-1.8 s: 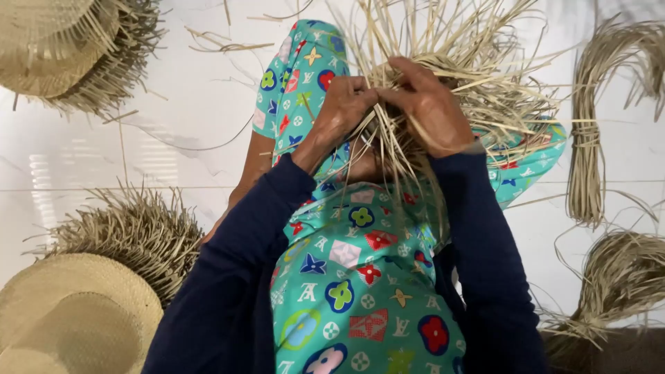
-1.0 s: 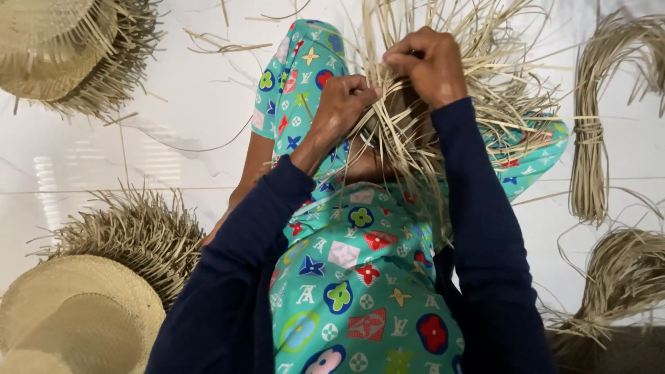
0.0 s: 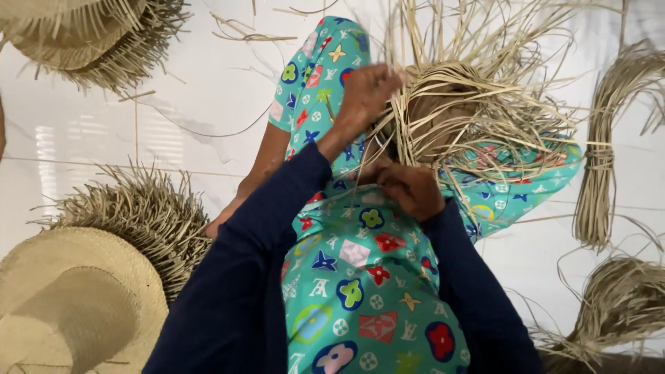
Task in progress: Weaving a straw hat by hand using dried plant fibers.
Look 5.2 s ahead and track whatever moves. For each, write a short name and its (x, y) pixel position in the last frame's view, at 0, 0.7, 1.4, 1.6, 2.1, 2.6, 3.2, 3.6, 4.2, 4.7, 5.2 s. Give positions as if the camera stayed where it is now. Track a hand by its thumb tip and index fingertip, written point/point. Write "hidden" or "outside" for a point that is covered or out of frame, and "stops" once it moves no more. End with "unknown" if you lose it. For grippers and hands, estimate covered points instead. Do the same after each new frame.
left hand: (401, 80)/(389, 93) (256, 92)/(256, 98) (338, 98)/(337, 104) (390, 97)/(383, 105) (380, 108)/(371, 117) (308, 116)/(305, 122) (381, 104)/(372, 92) (390, 102)/(391, 106) (388, 101)/(384, 112) (390, 102)/(391, 110) (389, 99)/(395, 107)
right hand: (387, 187)/(381, 183) (434, 222)/(407, 213) (591, 92)/(579, 85) (432, 103)/(426, 83) (446, 97)/(446, 98) (430, 92)/(438, 93) (424, 92)/(437, 101) (431, 99)/(425, 91) (410, 131)/(399, 96) (404, 111)/(401, 86) (405, 112)/(399, 118)

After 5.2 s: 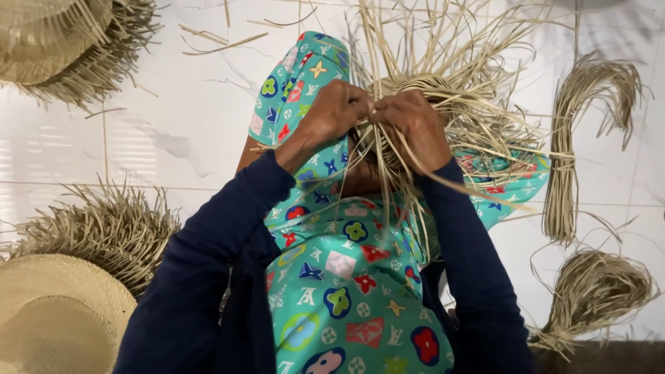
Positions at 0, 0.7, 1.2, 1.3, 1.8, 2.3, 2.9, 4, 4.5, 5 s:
left hand: (365, 107)/(371, 115) (377, 106)/(381, 111) (380, 107)/(368, 119) (376, 107)/(372, 117) (382, 106)/(376, 111) stops
right hand: (381, 119)/(375, 125) (380, 115)/(384, 112) (394, 87)/(401, 82) (394, 96)/(396, 87) (393, 120)/(396, 89) (388, 70)/(401, 75) (402, 99)/(401, 94) (374, 145)/(384, 145) (408, 171)/(410, 179) (453, 253)/(450, 235)

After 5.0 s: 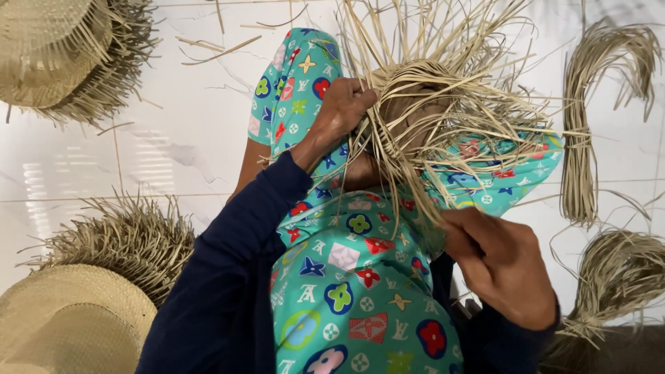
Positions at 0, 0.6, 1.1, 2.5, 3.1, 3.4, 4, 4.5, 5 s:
partly woven straw hat: (418, 102) (407, 100) (407, 100) (407, 100) (403, 112) (423, 101) (428, 101) (433, 97) (435, 93)
left hand: (376, 95)/(365, 109) (364, 94)/(341, 61) (416, 175)/(423, 177) (223, 53)/(244, 51) (348, 108)/(343, 105) (375, 106)/(363, 101) (376, 111)/(387, 89) (351, 101)/(359, 95) (401, 102)/(383, 115)
right hand: (449, 238)/(445, 220) (461, 195)/(457, 177) (430, 176)/(427, 178) (437, 123)/(425, 91) (432, 116)/(445, 87) (461, 106)/(474, 73) (465, 100)/(477, 67) (483, 159)/(485, 148) (373, 193)/(367, 177)

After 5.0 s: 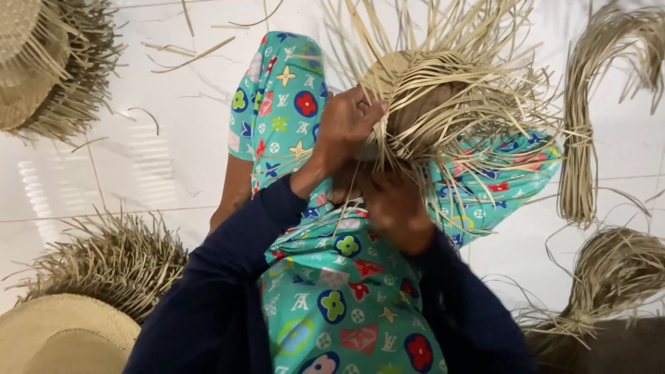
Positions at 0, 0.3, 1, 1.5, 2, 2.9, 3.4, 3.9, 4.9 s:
left hand: (391, 104)/(373, 117) (391, 106)/(382, 113) (386, 112)/(381, 115) (388, 110)/(387, 112) (399, 98)/(392, 108) (374, 111)/(373, 109) (372, 112)/(373, 116) (375, 107)/(378, 104) (375, 109)/(374, 110)
right hand: (366, 196)/(360, 180) (427, 110)/(426, 93) (395, 25)/(396, 20) (404, 94)/(400, 91) (381, 115)/(386, 119) (325, 154)/(331, 158) (408, 157)/(402, 154) (387, 116)/(393, 95) (387, 102)/(398, 99)

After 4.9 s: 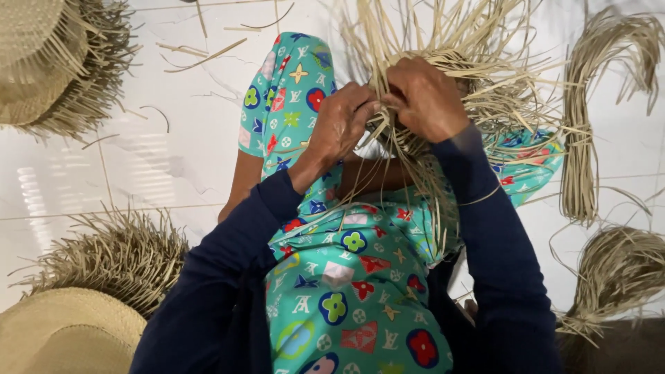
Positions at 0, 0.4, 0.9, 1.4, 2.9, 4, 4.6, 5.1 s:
left hand: (376, 107)/(375, 109) (378, 105)/(372, 115) (379, 106)/(374, 110) (377, 102)/(374, 115) (384, 96)/(386, 94) (391, 93)/(383, 104) (389, 86)/(379, 105) (393, 93)/(386, 103)
right hand: (389, 100)/(399, 96) (392, 90)/(391, 81) (390, 93)/(396, 91) (392, 108)/(390, 105) (401, 98)/(404, 87) (383, 69)/(392, 74) (414, 89)/(408, 86) (405, 59)/(399, 63)

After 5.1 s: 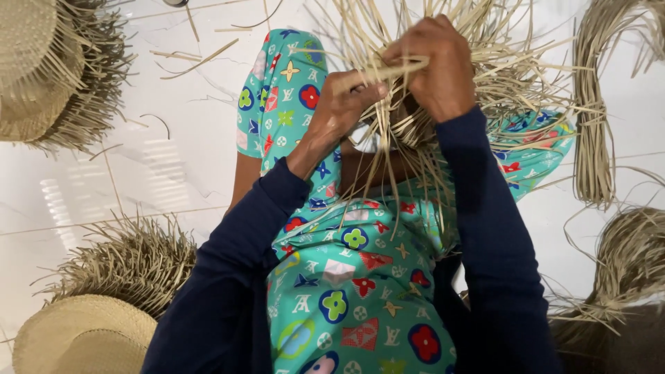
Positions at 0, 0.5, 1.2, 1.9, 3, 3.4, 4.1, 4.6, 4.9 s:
left hand: (386, 90)/(380, 101) (384, 91)/(384, 86) (383, 84)/(374, 99) (393, 86)/(380, 102) (384, 92)/(379, 103) (385, 87)/(371, 105) (390, 87)/(387, 96) (388, 94)/(390, 97) (386, 92)/(391, 80)
right hand: (398, 55)/(391, 60) (396, 64)/(399, 65) (400, 106)/(397, 103) (396, 23)/(410, 16) (441, 71)/(416, 43) (423, 86)/(420, 77) (433, 91)/(433, 92) unknown

